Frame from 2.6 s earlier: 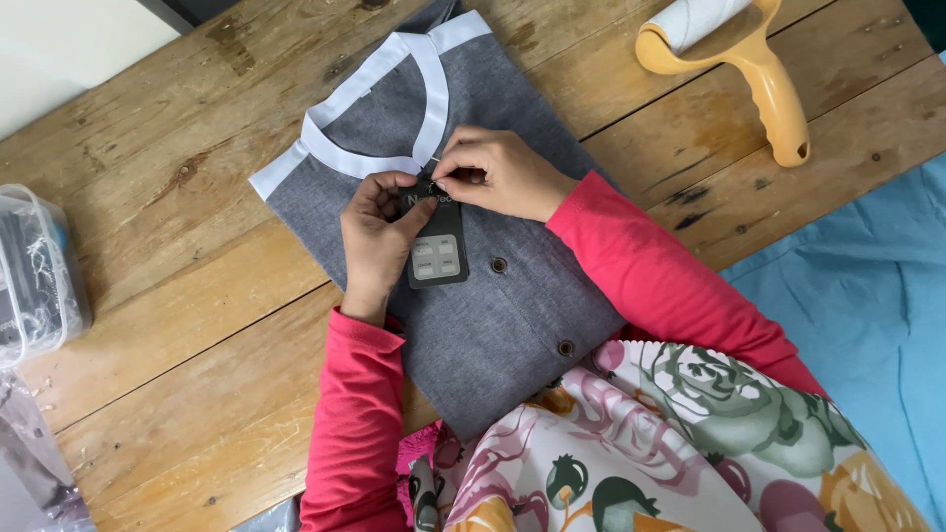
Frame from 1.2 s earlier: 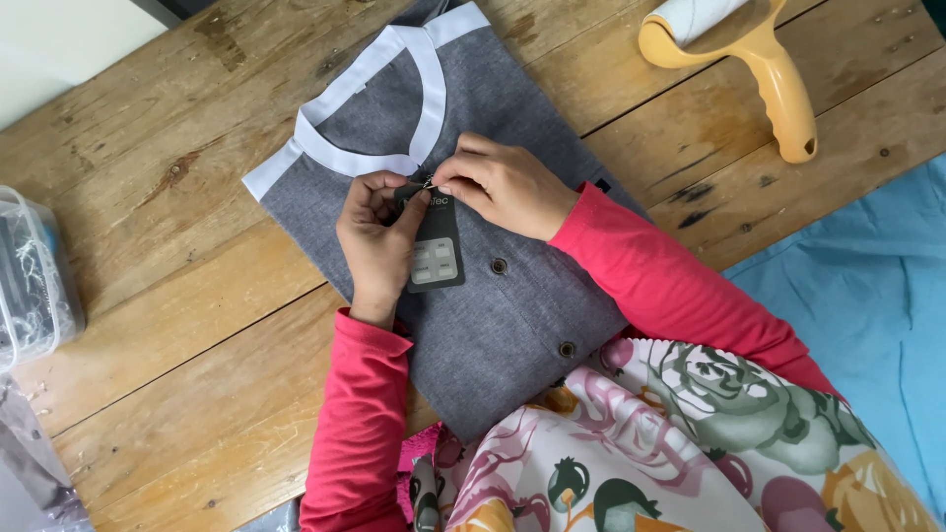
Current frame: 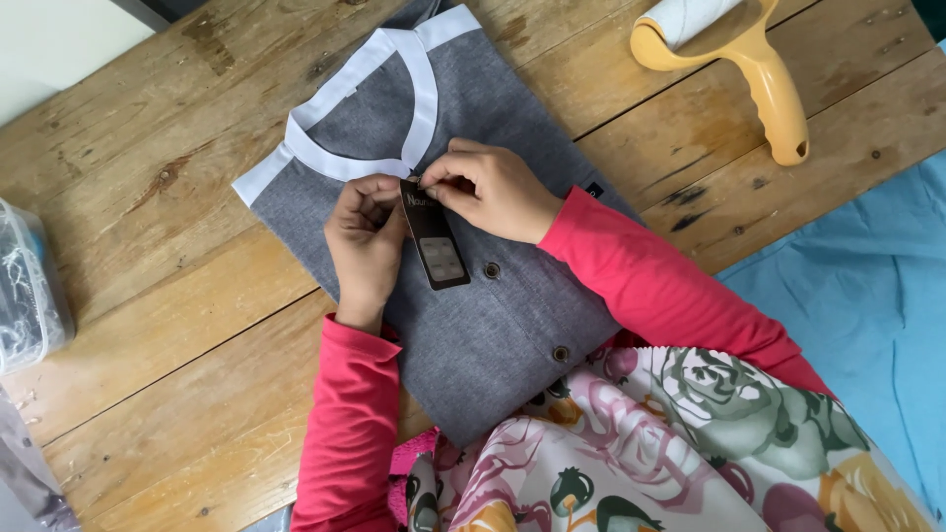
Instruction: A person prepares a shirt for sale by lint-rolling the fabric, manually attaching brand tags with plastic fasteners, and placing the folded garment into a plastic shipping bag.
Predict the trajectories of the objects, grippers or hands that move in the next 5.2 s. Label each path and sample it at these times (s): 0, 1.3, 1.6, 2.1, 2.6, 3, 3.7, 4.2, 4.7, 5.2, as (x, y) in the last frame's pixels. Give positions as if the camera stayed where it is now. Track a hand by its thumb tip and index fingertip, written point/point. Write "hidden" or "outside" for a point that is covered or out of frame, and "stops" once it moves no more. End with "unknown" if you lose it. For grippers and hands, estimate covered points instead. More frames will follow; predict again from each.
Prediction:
black and brown brand tags with fastener: (435, 239) (475, 209) (483, 213) (484, 215) (477, 215) (468, 218) stops
left hand: (408, 196)/(395, 184) (400, 191)/(400, 180) (381, 202)/(377, 170) (364, 171)/(371, 169) (409, 165)/(412, 162) (407, 162)/(390, 144) (412, 169)/(396, 145) (421, 181)/(412, 160) (421, 176)/(420, 170) (413, 173)/(408, 170)
right hand: (433, 188)/(428, 186) (460, 176)/(452, 156) (443, 190)/(438, 173) (441, 181)/(437, 181) (428, 176)/(423, 166) (419, 181)/(414, 142) (418, 177)/(414, 175) (414, 172)/(413, 170) (419, 170)/(415, 161) (422, 165)/(419, 164)

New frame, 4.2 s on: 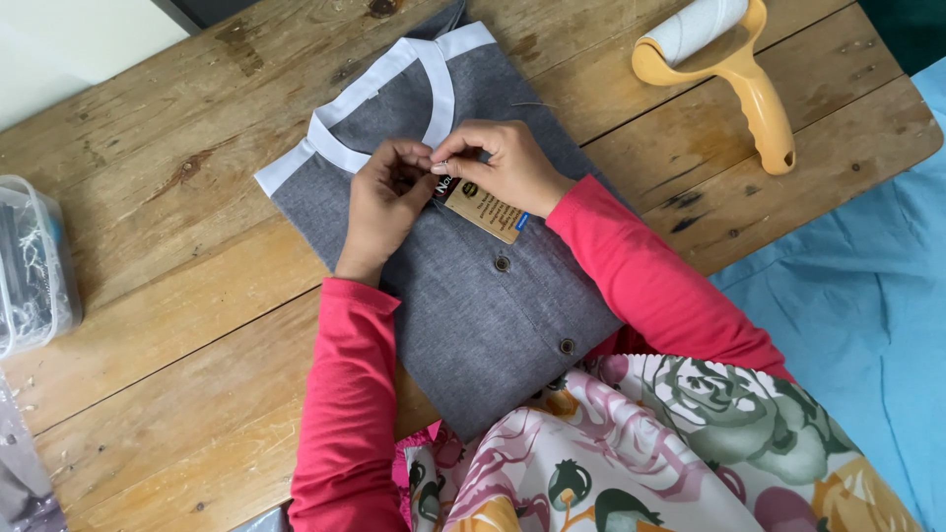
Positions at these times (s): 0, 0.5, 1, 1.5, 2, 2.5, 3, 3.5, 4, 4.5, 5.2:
black and brown brand tags with fastener: (482, 207) (483, 205) (482, 205) (486, 205) (483, 204) (476, 197) (473, 206) (472, 208) (473, 206) (465, 214) (462, 218)
left hand: (438, 175)/(430, 155) (439, 171)/(438, 164) (430, 167)/(427, 164) (429, 176)/(424, 170) (431, 166)/(430, 170) (423, 171)/(420, 186) (434, 166)/(431, 160) (431, 163)/(430, 161) (430, 164)/(425, 162) (425, 163)/(423, 159) (422, 170)/(414, 161)
right hand: (434, 163)/(433, 161) (438, 162)/(434, 154) (440, 159)/(438, 158) (442, 169)/(441, 172) (434, 161)/(432, 162) (455, 151)/(442, 146) (446, 160)/(440, 142) (443, 165)/(420, 144) (446, 161)/(428, 146) (434, 164)/(423, 152) (438, 160)/(431, 161)

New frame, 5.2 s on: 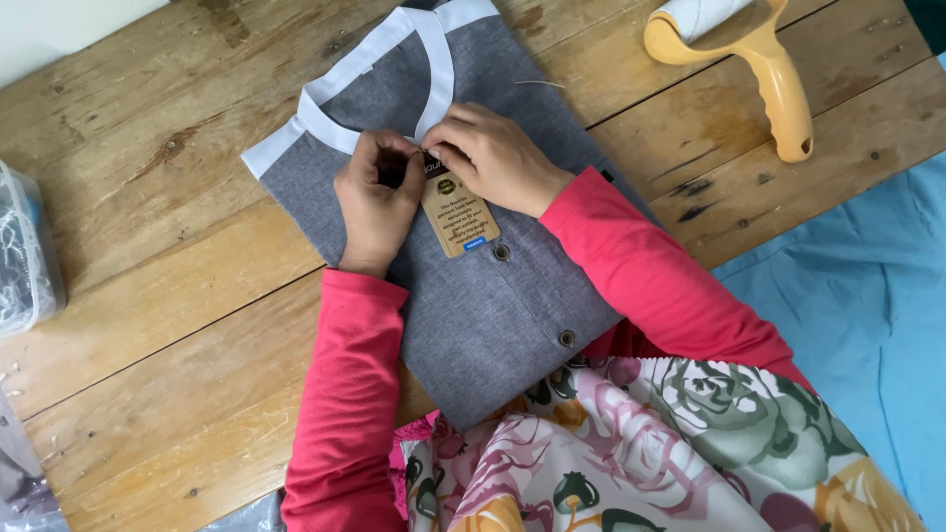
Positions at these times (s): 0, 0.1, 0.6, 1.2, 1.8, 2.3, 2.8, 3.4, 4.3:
gray shirt with white collar: (449, 228) (449, 228) (449, 228) (449, 228) (480, 230) (482, 231) (477, 232) (474, 233) (490, 238)
left hand: (417, 156)/(408, 147) (411, 154)/(410, 155) (430, 161)/(422, 164) (341, 147)/(283, 105) (345, 167)/(322, 162) (332, 186)/(261, 130) (343, 232)/(353, 226) (384, 270)/(380, 277) (289, 154)/(275, 154)
right hand: (434, 146)/(426, 147) (436, 151)/(432, 151) (434, 155)/(430, 156) (510, 103)/(501, 71) (490, 74)/outside (478, 79)/(450, 14) (448, 22)/outside (433, 54)/(419, 32) (477, 57)/(472, 45)

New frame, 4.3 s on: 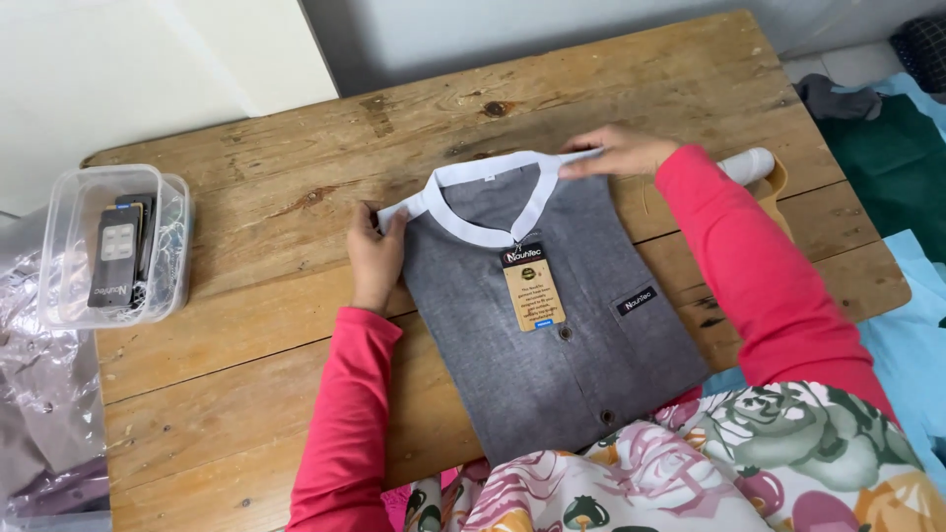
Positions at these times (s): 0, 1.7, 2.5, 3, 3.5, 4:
gray shirt with white collar: (547, 306) (533, 130) (569, 242) (481, 216) (527, 248) (523, 255)
black and brown brand tags with fastener: (531, 287) hidden hidden (537, 250) hidden hidden
left hand: (398, 213)/(386, 211) (316, 213)/(313, 260) (458, 332)/(445, 376) (316, 272)/(276, 350) (602, 414)/(580, 369) (532, 234)/(504, 187)
right hand: (563, 172)/(557, 163) (727, 168)/(679, 131) (723, 220)/(684, 190) (782, 172)/(741, 147) (676, 238)/(641, 220) (566, 306)/(565, 238)

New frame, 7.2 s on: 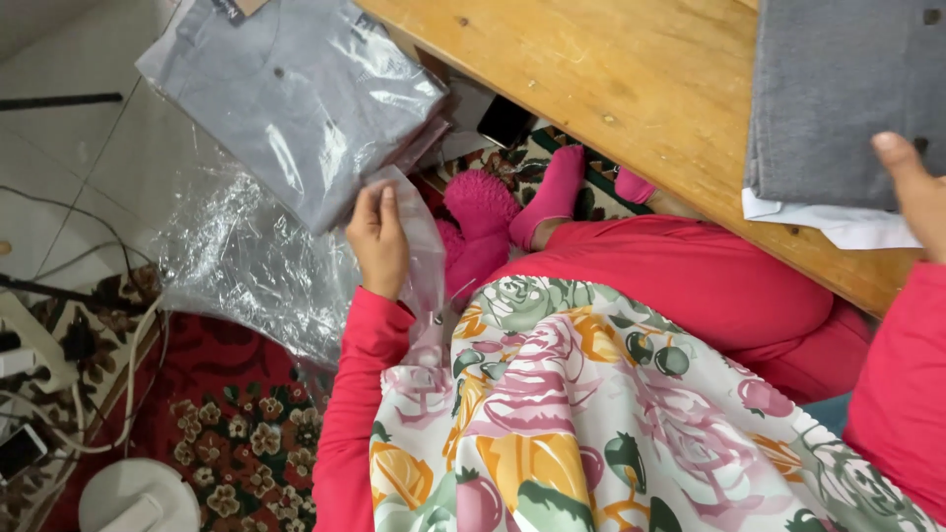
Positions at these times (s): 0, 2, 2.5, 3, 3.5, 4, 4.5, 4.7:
gray shirt with white collar: (854, 103) (854, 103) (854, 103) (854, 103) (860, 41) (868, 29) outside outside
clear plastic bag: (318, 273) (792, 63) (800, 69) (835, 15) (837, 13) (836, 0) outside outside
left hand: (385, 192)/(394, 186) (409, 296)/(376, 270) unknown
right hand: (885, 136)/(911, 169) outside outside outside outside outside outside outside

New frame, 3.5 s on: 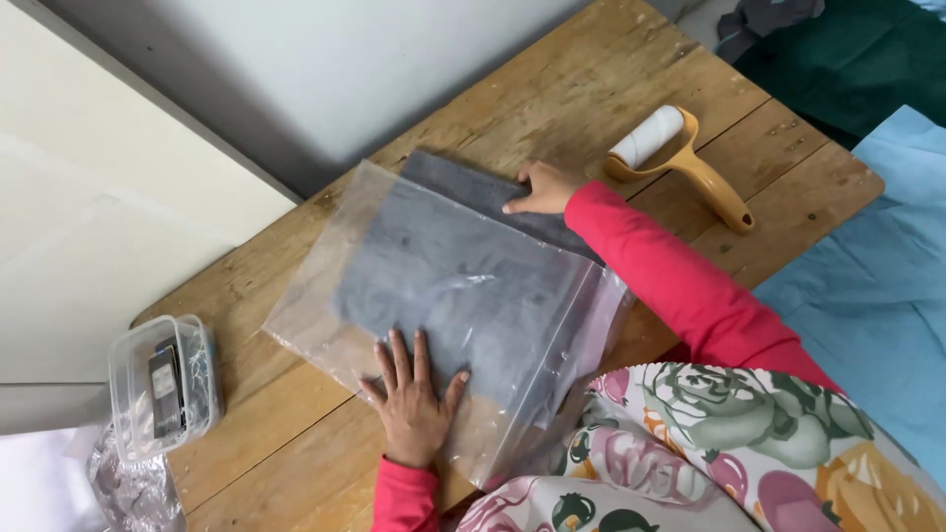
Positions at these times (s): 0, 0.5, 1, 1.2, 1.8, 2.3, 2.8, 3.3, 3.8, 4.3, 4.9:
gray shirt with white collar: (470, 281) (463, 283) (493, 229) (486, 249) (481, 255) (483, 251) (493, 231) (483, 225) (628, 216) (705, 287) (718, 318)
black and brown brand tags with fastener: hidden hidden hidden hidden hidden hidden hidden (493, 259) (636, 277) (713, 351) (726, 371)
clear plastic bag: (440, 325) (431, 335) (399, 386) (392, 378) (365, 402) (368, 398) (365, 406) (379, 383) (388, 329) (391, 333) (381, 340)
left hand: (466, 372)/(417, 331) (458, 390)/(424, 348) (421, 467)/(386, 424) (506, 433)/(490, 379) (540, 498)/(502, 427) (494, 369)/(476, 338) (487, 335)/(461, 294) (498, 405)/(445, 358) (522, 356)/(486, 320) (493, 371)/(486, 372) (483, 368)/(483, 360)
right hand: (503, 211)/(520, 184) (505, 238)/(502, 203) (518, 178)/(467, 174) (510, 232)/(496, 220) (465, 323)/(490, 239) (479, 325)/(483, 245) (499, 247)/(507, 231) (501, 229)/(512, 219) (675, 180)/(719, 184) (796, 275)/(837, 290) (813, 309)/(846, 319)

